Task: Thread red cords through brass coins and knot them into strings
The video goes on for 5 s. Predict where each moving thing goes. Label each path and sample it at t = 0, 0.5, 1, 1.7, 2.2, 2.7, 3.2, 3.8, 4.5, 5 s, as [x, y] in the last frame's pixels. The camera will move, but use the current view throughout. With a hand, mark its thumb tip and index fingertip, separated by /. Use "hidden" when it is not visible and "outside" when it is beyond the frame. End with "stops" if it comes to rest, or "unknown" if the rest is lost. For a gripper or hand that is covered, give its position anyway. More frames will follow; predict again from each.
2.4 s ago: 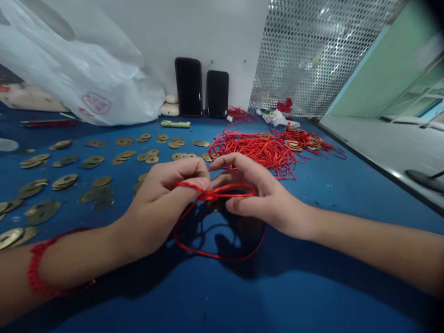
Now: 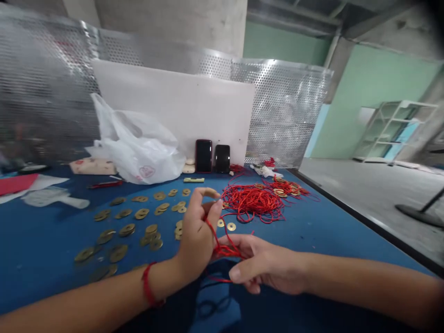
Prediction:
red cord: [222, 250] [220, 228] [226, 188] [229, 183] [231, 220] [237, 241] [251, 217] [247, 199] [234, 192] [238, 216]
left hand: [223, 200]/[216, 199] [210, 183]/[201, 184] [193, 174]/[184, 177] [199, 175]/[191, 172] [215, 216]/[248, 198] [261, 222]/[257, 224] [253, 209]/[249, 221] [240, 200]/[231, 211] [223, 186]/[209, 198] [238, 205]/[231, 220]
right hand: [227, 287]/[208, 251] [242, 252]/[259, 273] [270, 183]/[284, 208] [274, 170]/[271, 189] [250, 209]/[255, 228] [261, 215]/[268, 241] [279, 183]/[290, 210] [272, 178]/[286, 202] [270, 184]/[285, 199] [242, 214]/[239, 228]

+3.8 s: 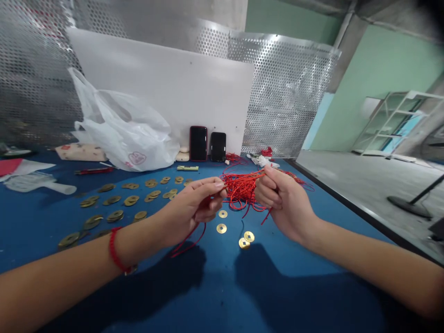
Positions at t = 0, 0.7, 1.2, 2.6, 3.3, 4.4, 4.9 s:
red cord: [236, 186] [223, 178] [227, 203] [227, 207] [210, 211] [230, 217] [233, 217]
brass coin with square hole: [221, 228] [221, 228] [221, 228] [221, 228] [221, 228] [230, 204] [229, 205]
left hand: [228, 186]/[219, 198] [211, 172]/[197, 184] [227, 192]/[219, 207] [229, 208]/[227, 209] [224, 199]/[221, 202] [228, 206]/[228, 207] [229, 208]/[228, 211]
right hand: [264, 164]/[277, 189] [261, 170]/[277, 187] [231, 201]/[229, 216] [229, 207]/[236, 220] [229, 221]/[225, 217] [232, 207]/[232, 205] [230, 208]/[229, 205]

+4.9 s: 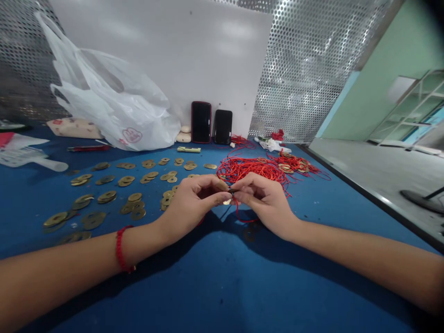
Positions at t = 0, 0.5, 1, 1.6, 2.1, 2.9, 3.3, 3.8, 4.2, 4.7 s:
red cord: [237, 205] [237, 208] [233, 169] [250, 168] [231, 191] [237, 196] [231, 197] [237, 204] [251, 181] [265, 171]
brass coin with square hole: [232, 191] [231, 187] [211, 172] [217, 175] [220, 180] [231, 189] [231, 193] [232, 193] [219, 178] [227, 185]
left hand: [233, 196]/[231, 198] [232, 191]/[229, 194] [216, 173]/[210, 175] [219, 177]/[213, 180] [224, 182]/[219, 184] [229, 193]/[226, 194] [229, 194]/[227, 197] [229, 194]/[225, 197] [221, 180]/[214, 182] [226, 185]/[220, 187]
right hand: [234, 195]/[233, 191] [231, 196]/[232, 183] [288, 157]/[268, 147] [345, 99]/[327, 123] [232, 198]/[234, 217] [229, 194]/[235, 208] [231, 197]/[233, 198] [247, 180]/[248, 186] [313, 135]/[316, 148] [332, 93]/[354, 99]

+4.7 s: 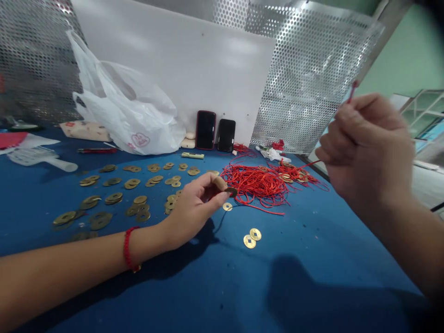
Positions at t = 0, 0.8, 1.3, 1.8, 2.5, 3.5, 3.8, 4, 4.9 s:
red cord: [267, 180] [256, 208] [259, 205] [251, 202] [241, 201] [242, 205] stops
brass coin with square hole: [231, 191] [243, 216] [239, 208] [240, 209] [239, 206] [237, 200] [236, 199] [234, 197] [236, 200]
left hand: [230, 191]/[224, 193] [237, 213]/[238, 216] [238, 205]/[233, 207] [239, 207]/[235, 209] [237, 201]/[238, 205] [237, 201]/[234, 200] [237, 198]/[231, 197] [236, 196]/[230, 194] [239, 200]/[231, 198]
right hand: [327, 116]/[345, 122] [279, 212]/[281, 215] [260, 198]/[258, 196] [246, 194]/[240, 191] [238, 202]/[237, 204] [242, 196]/[238, 196] [239, 202]/[237, 202] [237, 206]/[237, 207] [242, 197]/[234, 199]

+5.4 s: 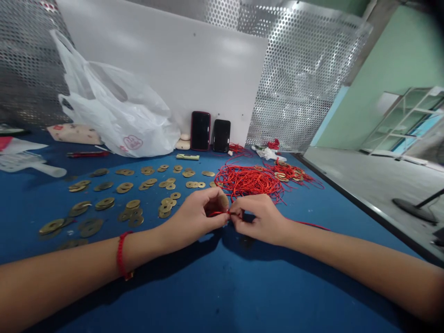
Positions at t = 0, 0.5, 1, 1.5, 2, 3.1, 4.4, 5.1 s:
red cord: [228, 213] [239, 211] [245, 195] [228, 202] [228, 203] [231, 208] [225, 205] [227, 201]
brass coin with square hole: [233, 215] [230, 211] [224, 198] [227, 201] [228, 202] [224, 199] [224, 203] [224, 196]
brass coin with square hole: [223, 208] [223, 208] [223, 208] hidden hidden [226, 210] [229, 203] [227, 195]
left hand: [231, 216]/[226, 212] [231, 209]/[220, 210] [225, 198]/[217, 197] [228, 204]/[227, 202] [231, 207]/[232, 204] [229, 204]/[228, 201] [230, 209]/[228, 206] [227, 199]/[221, 199]
right hand: [236, 219]/[235, 221] [244, 195]/[241, 200] [280, 158]/[281, 158] [229, 203]/[236, 214] [233, 203]/[239, 216] [232, 208]/[229, 206] [230, 205]/[230, 203] [233, 201]/[228, 195]

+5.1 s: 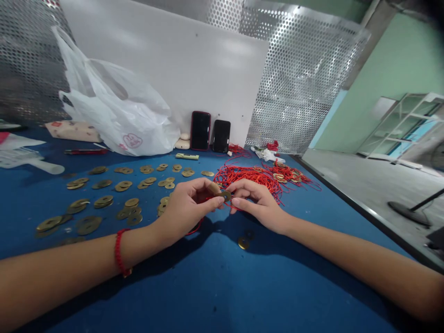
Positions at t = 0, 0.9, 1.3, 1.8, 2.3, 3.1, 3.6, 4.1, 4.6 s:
red cord: [227, 201] [243, 187] [247, 202] [261, 234] [238, 217] [239, 217] [239, 216] [239, 216] [237, 228]
brass coin with square hole: [223, 196] [225, 196] [230, 211] [241, 262] [229, 208] [226, 199] [226, 198] [226, 198] [229, 208]
brass coin with square hole: [227, 195] [227, 196] [234, 212] [244, 266] [233, 208] [229, 199] [228, 198] [228, 198] [233, 206]
left hand: [226, 199]/[220, 199] [226, 198]/[220, 197] [229, 213]/[226, 215] [230, 257]/[239, 277] [228, 210]/[226, 210] [228, 202]/[222, 202] [228, 200]/[221, 200] [228, 199]/[222, 200] [232, 212]/[225, 210]
right hand: [232, 201]/[228, 195] [275, 154]/[269, 149] [281, 154]/[274, 143] [242, 196]/[237, 206] [234, 207]/[234, 215] [231, 206]/[227, 213] [232, 206]/[227, 211] [233, 205]/[229, 211] [231, 212]/[234, 217]

